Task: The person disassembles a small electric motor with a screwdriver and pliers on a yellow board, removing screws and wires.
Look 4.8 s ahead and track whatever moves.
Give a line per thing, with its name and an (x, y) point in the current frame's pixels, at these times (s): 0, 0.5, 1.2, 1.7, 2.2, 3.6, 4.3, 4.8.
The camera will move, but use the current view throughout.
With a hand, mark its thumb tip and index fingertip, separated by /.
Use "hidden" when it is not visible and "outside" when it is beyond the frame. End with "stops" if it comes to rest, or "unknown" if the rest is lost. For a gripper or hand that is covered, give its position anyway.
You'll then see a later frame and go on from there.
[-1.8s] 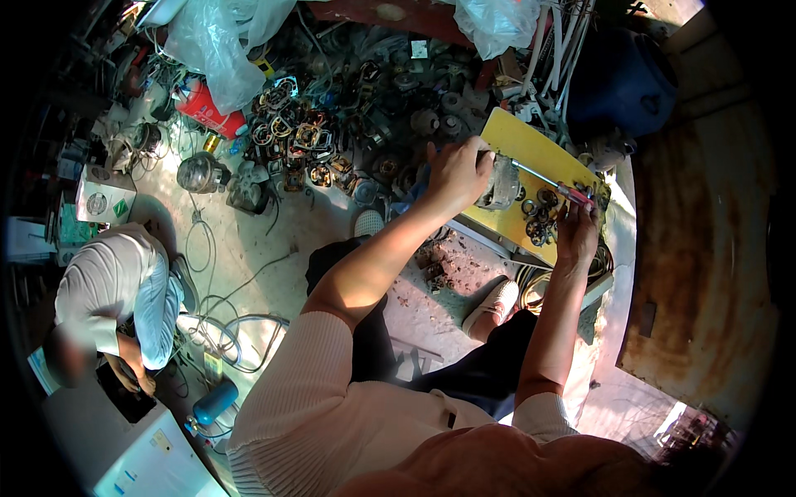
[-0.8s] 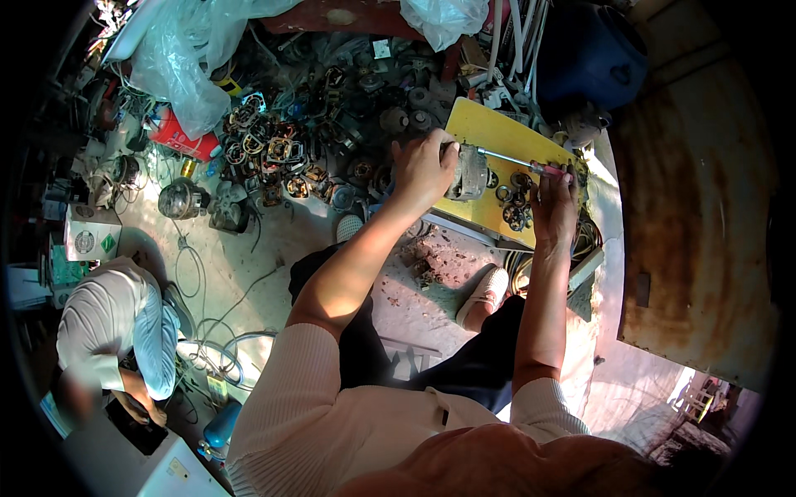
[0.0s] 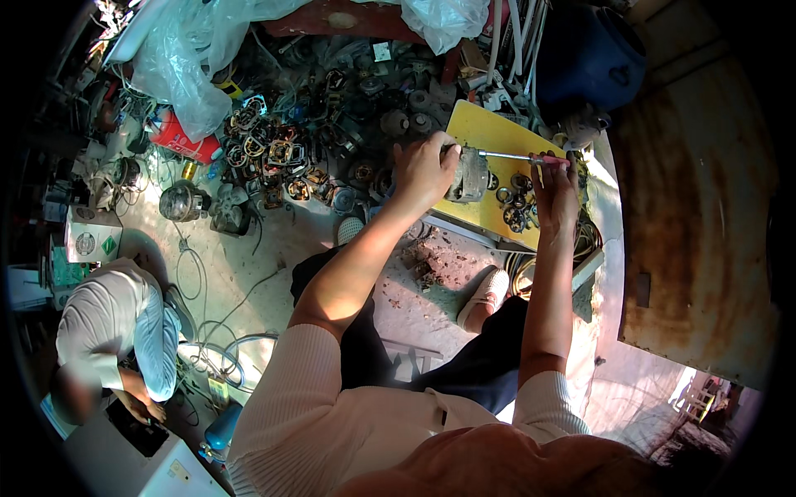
pink-handled screwdriver: (524, 158) (523, 160) (507, 229) (505, 220) (506, 213) (504, 207) (550, 247) (551, 223)
thin motor screw: hidden hidden hidden (480, 153) (483, 155) (489, 150) (546, 184) hidden
left hand: (457, 149)/(452, 146) (459, 148)/(451, 146) (460, 150)/(451, 144) (465, 156)/(459, 151) (467, 156)/(463, 151) (477, 148)/(474, 143) (466, 151)/(458, 139) (454, 207)/(459, 133)
right hand: (562, 163)/(567, 152) (556, 159)/(561, 152) (510, 168)/(506, 161) (493, 158)/(488, 162) (494, 156)/(492, 163) (492, 156)/(489, 148) (545, 186)/(546, 186) (604, 182)/(586, 177)

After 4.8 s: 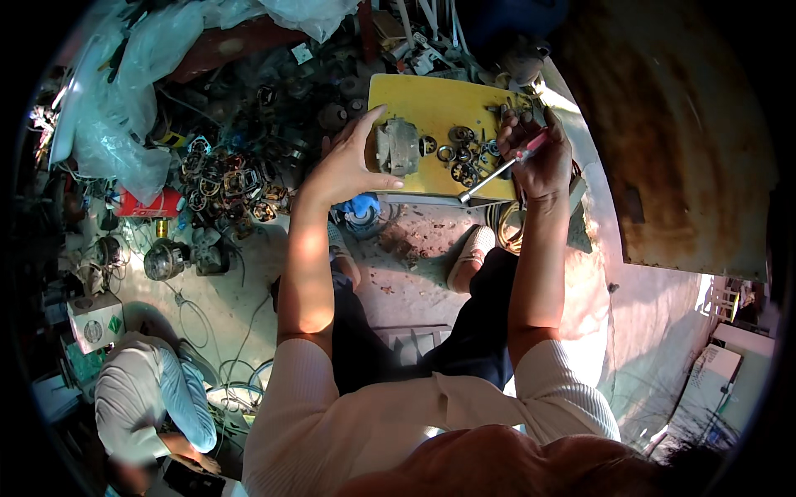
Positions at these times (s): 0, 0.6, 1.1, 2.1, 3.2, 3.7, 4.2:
pink-handled screwdriver: (505, 166) (498, 98) (472, 123) (460, 113) stops
small grey electric motor: (397, 147) (397, 146) (395, 153) (391, 136) (395, 129) stops
left hand: (397, 182)/(379, 108) (400, 167)/(385, 113) (397, 152)/(380, 126) (390, 117)/(374, 119) (406, 156)/(375, 105) stops
right hand: (550, 107)/(528, 107) (550, 113)/(522, 111) (524, 112)/(510, 120) (506, 109)/(496, 116) (513, 109)/(497, 115) (513, 107)/(499, 114) (511, 108)/(502, 104)

